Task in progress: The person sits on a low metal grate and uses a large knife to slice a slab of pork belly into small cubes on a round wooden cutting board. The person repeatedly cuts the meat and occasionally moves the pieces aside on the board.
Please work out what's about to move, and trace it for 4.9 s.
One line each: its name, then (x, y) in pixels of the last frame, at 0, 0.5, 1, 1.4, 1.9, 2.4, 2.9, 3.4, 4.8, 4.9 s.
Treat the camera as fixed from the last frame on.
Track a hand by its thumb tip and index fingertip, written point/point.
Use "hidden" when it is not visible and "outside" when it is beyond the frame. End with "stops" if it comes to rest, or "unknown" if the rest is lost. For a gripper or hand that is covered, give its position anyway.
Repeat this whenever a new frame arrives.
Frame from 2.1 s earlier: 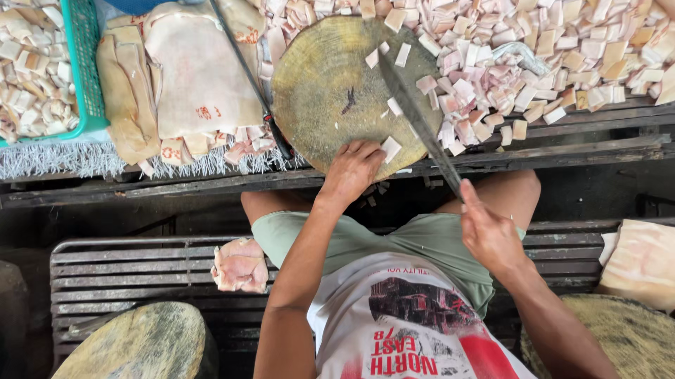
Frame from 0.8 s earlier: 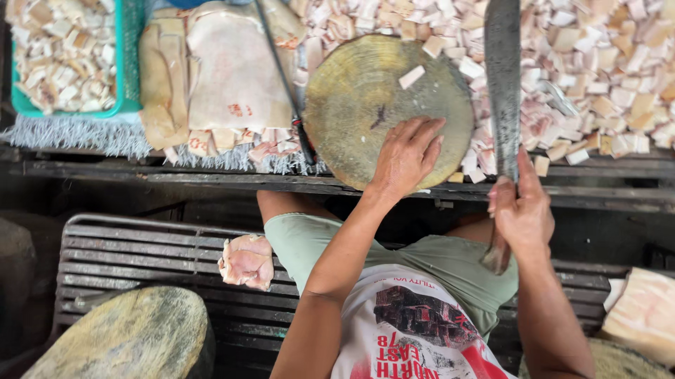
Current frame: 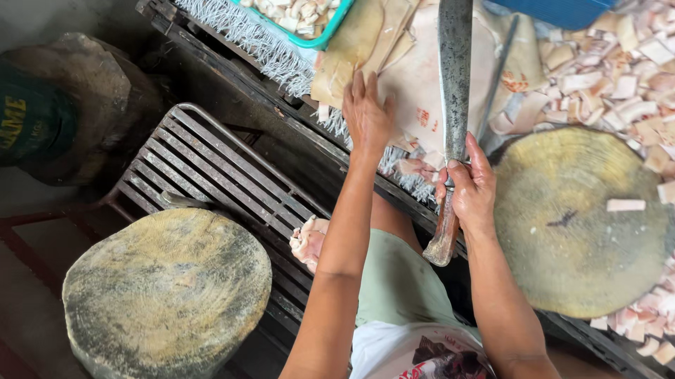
large knife: (455, 116) (422, 60) (402, 42) (434, 42) (539, 111) (566, 129) outside (641, 338) (597, 325) (603, 294)
stack of pork skin sheets: (364, 47) (376, 29) (377, 33) (401, 45) (462, 118) (456, 135) stops
white pork skin slab: hidden hidden hidden hidden hidden (473, 90) (664, 260) (587, 274) (578, 276) (584, 270)
left hand: (390, 98)/(371, 73) (380, 68)/(350, 18) (360, 58)/(353, 27) (393, 86)/(380, 48) (450, 107)/(448, 112) (474, 97)/(477, 87) (599, 235)/(606, 226) (538, 267)/(538, 248) (561, 269)/(571, 249) (571, 281)/(578, 266)
right hand: (451, 164)/(467, 130) (416, 105)/(432, 77) (394, 79)/(413, 51) (424, 77)/(451, 43) (515, 155)/(542, 127) (538, 173)/(572, 144) outside outside/(644, 377) outside/(618, 373) (584, 360)/(614, 342)

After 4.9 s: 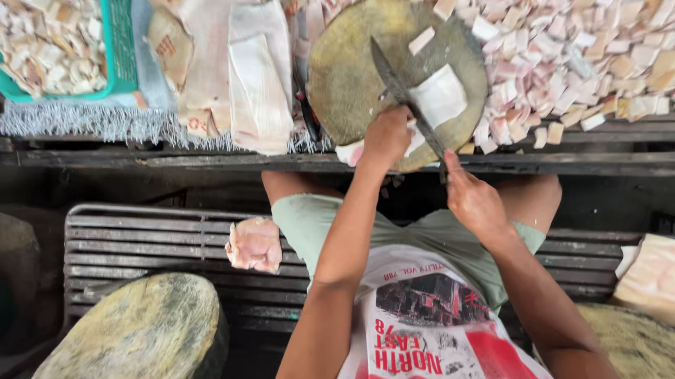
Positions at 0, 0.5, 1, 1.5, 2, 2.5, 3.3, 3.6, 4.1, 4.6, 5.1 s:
large knife: (422, 124) (429, 142) (484, 124) (449, 144) (422, 153) (407, 150) (416, 156) (414, 143) (419, 161) (451, 142) (427, 161)
white pork skin slab: (411, 118) (399, 170) (404, 131) (406, 130) (407, 129) (402, 125) (414, 132) (413, 128) (415, 133) (441, 115) (438, 115)
square pork skin piece: hidden (440, 103) (497, 81) (484, 83) stops
left hand: (410, 133)/(406, 119) (427, 178)/(440, 168) (396, 114)/(390, 103) (386, 123)/(378, 108) (385, 125)/(381, 116) (368, 128)/(362, 120) (395, 139)/(385, 123) (391, 147)/(389, 141) (383, 146)/(379, 139) (394, 150)/(390, 144) (391, 148)/(385, 142)
right hand: (451, 183)/(451, 152) (462, 201)/(460, 167) (494, 179)/(505, 147) (470, 205)/(473, 168) (451, 220)/(453, 183) (437, 213)/(435, 180) (445, 215)/(446, 180) (436, 190)/(434, 157) (454, 224)/(451, 191) (469, 202)/(474, 168) (460, 227)/(458, 192)

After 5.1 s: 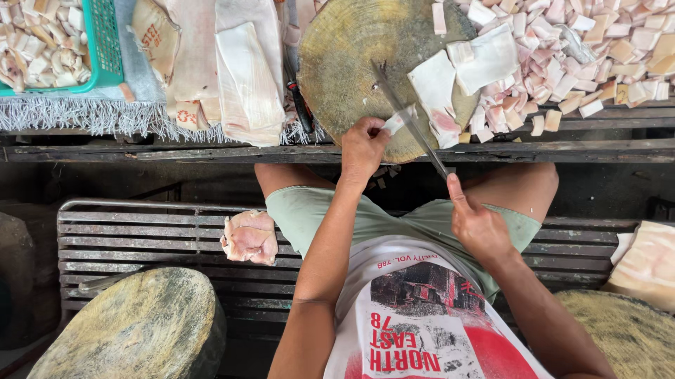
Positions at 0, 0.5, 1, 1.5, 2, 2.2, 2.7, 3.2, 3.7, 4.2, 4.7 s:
large knife: (424, 145) (411, 147) (523, 117) (494, 131) (476, 126) (481, 123) (480, 128) (515, 129) (507, 129) (451, 131) (433, 126)
white pork skin slab: (436, 95) (436, 95) (442, 93) (413, 32) (399, 82) (398, 135) (394, 138) (388, 139) (385, 139) (380, 138) (385, 122)
left hand: (387, 132)/(381, 126) (387, 133)/(380, 127) (443, 79)/(425, 50) (412, 26)/(405, 11) (382, 85)/(350, 50) (382, 135)/(357, 116) (373, 146)/(351, 132) (373, 145)/(351, 132) (375, 145)/(353, 131) (376, 144)/(353, 128) (371, 109)/(361, 91)
right hand: (458, 214)/(456, 178) (452, 218)/(450, 185) (519, 180)/(543, 142) (503, 190)/(516, 154) (494, 190)/(501, 153) (493, 188)/(504, 151) (488, 204)/(503, 174) (507, 206)/(535, 185) (506, 205)/(527, 180) (474, 206)/(480, 168) (462, 201)/(467, 168)

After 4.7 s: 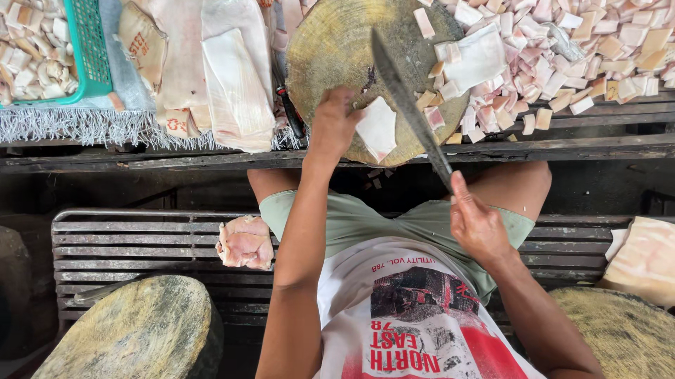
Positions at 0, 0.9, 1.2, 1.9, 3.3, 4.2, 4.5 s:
large knife: (424, 132) (400, 138) (445, 131) (470, 120) (411, 130) (496, 123) (492, 124)
white pork skin slab: (377, 127) (382, 125) (392, 142) (386, 133) (374, 136) (381, 136) (383, 135)
pointed pork skin strip: hidden hidden hidden (406, 102) (406, 102) (420, 105) (412, 90)
left hand: (362, 115)/(351, 98) (371, 132)/(360, 113) (382, 123)/(375, 102) (372, 155)/(364, 130) (372, 153)/(362, 133) (417, 89)/(419, 62) (403, 84)/(396, 78)
right hand: (455, 205)/(458, 173) (437, 203)/(433, 169) (463, 187)/(466, 151) (476, 204)/(494, 181) (450, 206)/(447, 173) (494, 182)/(512, 144) (492, 188)/(508, 153)

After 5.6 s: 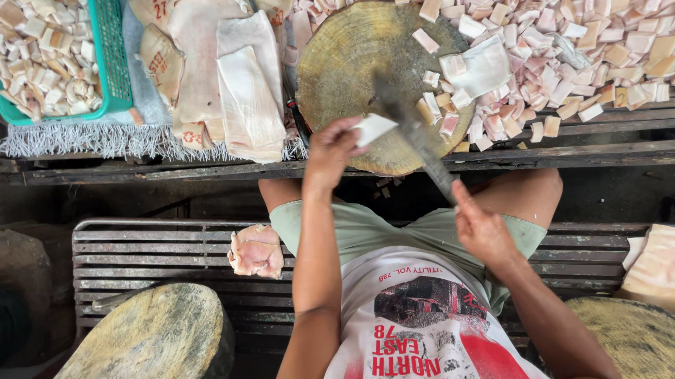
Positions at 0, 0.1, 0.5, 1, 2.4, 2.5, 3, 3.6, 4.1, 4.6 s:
large knife: (430, 160) (442, 139) (460, 122) (436, 137) (483, 123) (501, 127) (501, 126) (550, 116) (422, 180) (455, 116)
square pork skin piece: (478, 68) (478, 68) (478, 68) (478, 68) (478, 68) (478, 68) (487, 42) (531, 12) (384, 11) (396, 121)
pointed pork skin strip: (373, 128) (393, 131) (402, 139) (394, 148) (388, 148) (388, 148) (388, 148) (388, 148) (388, 148) hidden
left hand: (357, 132)/(361, 120) (375, 134)/(379, 123) (392, 159)/(384, 133) (390, 160)/(384, 141) (385, 129)/(375, 109) (376, 133)/(368, 114) (441, 69)/(443, 60) (489, 32)/(484, 8) (337, 29)/(326, 20) (377, 124)/(361, 110)
right hand: (459, 214)/(459, 180) (470, 205)/(471, 169) (485, 199)/(493, 170) (474, 214)/(477, 181) (500, 206)/(517, 176) (502, 205)/(524, 187) (506, 188)/(522, 150) (538, 176)/(563, 141) (468, 233)/(457, 197) (478, 188)/(487, 153)

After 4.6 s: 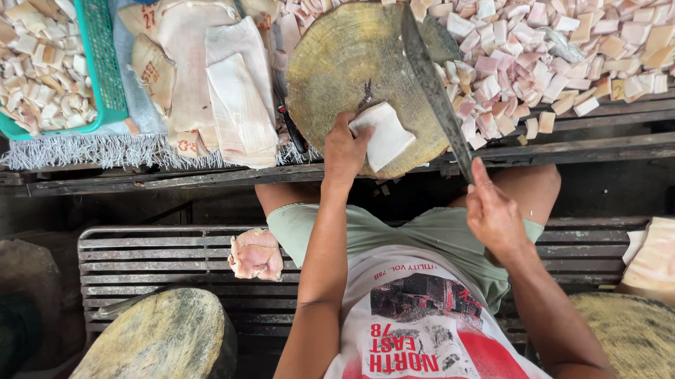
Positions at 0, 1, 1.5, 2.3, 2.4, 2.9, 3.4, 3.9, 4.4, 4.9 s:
large knife: (448, 121) (405, 144) (402, 140) (396, 153) (401, 150) (425, 130) (430, 150) (435, 131) (424, 157) (408, 152)
square pork skin piece: (383, 135) (369, 152) (360, 152) (363, 160) (367, 163) (363, 163) (362, 156) (373, 166) (365, 169) (366, 165)
left hand: (371, 130)/(355, 117) (360, 136)/(353, 124) (354, 139)/(343, 123) (365, 135)/(352, 120) (374, 136)/(365, 121) (370, 137)/(367, 130) (368, 137)/(362, 127) (367, 160)/(365, 155) (366, 165)/(363, 159) (370, 161)/(367, 155)
right hand: (473, 193)/(480, 158) (447, 209)/(442, 177) (442, 211)/(438, 180) (439, 210)/(431, 178) (440, 207)/(433, 173) (460, 203)/(461, 169) (484, 216)/(471, 184) (468, 208)/(472, 176) (459, 220)/(455, 188) (449, 221)/(445, 186)

